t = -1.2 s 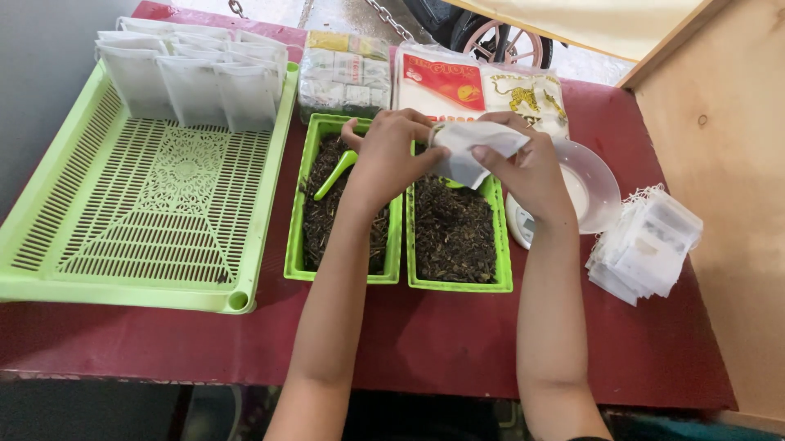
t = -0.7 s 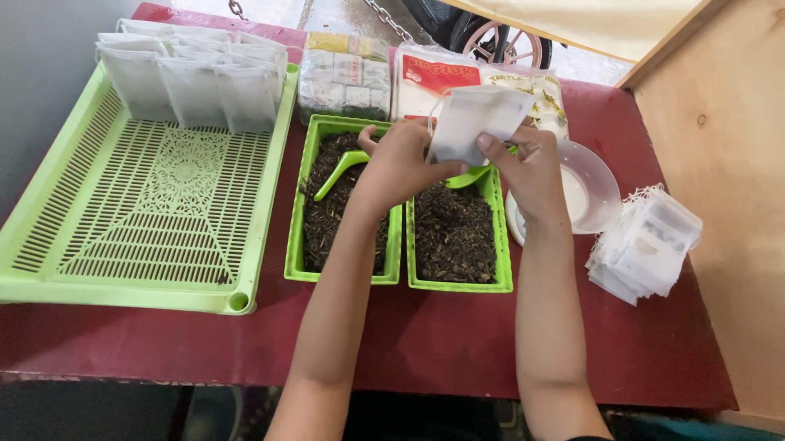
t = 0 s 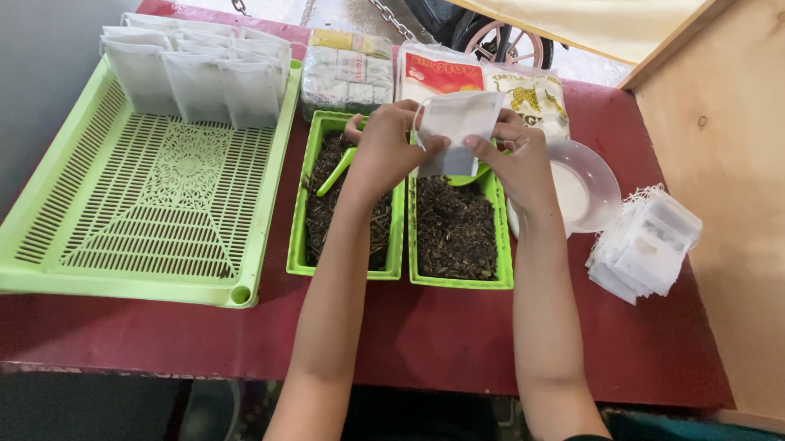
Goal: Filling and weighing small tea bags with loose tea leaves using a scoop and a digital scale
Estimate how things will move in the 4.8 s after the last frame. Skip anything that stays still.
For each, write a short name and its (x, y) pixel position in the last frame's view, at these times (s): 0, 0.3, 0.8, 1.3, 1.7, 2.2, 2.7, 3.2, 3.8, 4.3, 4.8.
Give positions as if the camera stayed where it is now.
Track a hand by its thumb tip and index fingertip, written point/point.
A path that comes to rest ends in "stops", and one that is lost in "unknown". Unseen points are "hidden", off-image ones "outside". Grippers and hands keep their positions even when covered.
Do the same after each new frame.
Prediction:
white tea bag filled with tea leaves: (456, 132) (456, 131) (457, 134) (497, 121) (582, 133) (592, 156) (590, 151) (591, 152) (593, 153) (602, 152) (563, 92)
left hand: (444, 141)/(440, 141) (429, 134)/(426, 138) (430, 139)/(429, 137) (468, 116)/(464, 120) (547, 120)/(542, 128) (563, 136)/(566, 141) (552, 132)/(557, 137) (553, 131)/(557, 133) (565, 142)/(570, 129) (575, 127)/(584, 126) (530, 77)/(533, 79)
right hand: (461, 140)/(466, 128) (475, 137)/(474, 138) (479, 141)/(488, 137) (520, 132)/(528, 132) (603, 145)/(607, 147) (611, 168)/(615, 169) (632, 170)/(625, 169) (637, 170)/(631, 171) (617, 159)/(611, 156) (619, 160)/(620, 163) (588, 100)/(589, 103)

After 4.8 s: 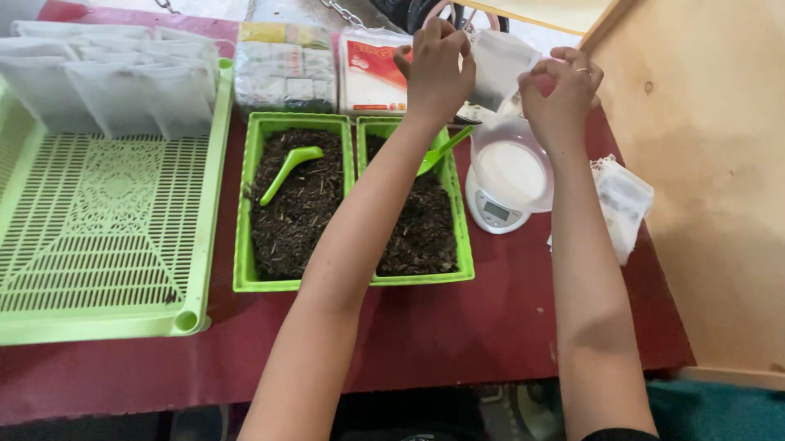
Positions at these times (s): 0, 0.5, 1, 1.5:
white tea bag filled with tea leaves: (499, 71) (302, 47) (167, 98) (173, 112)
left hand: (464, 58)/(468, 59) (259, 37)/(264, 37) (119, 85)/(130, 82) (133, 110)/(141, 111)
right hand: (524, 77)/(526, 81) (335, 47)/(339, 50) (194, 87)/(199, 84) (207, 105)/(210, 108)

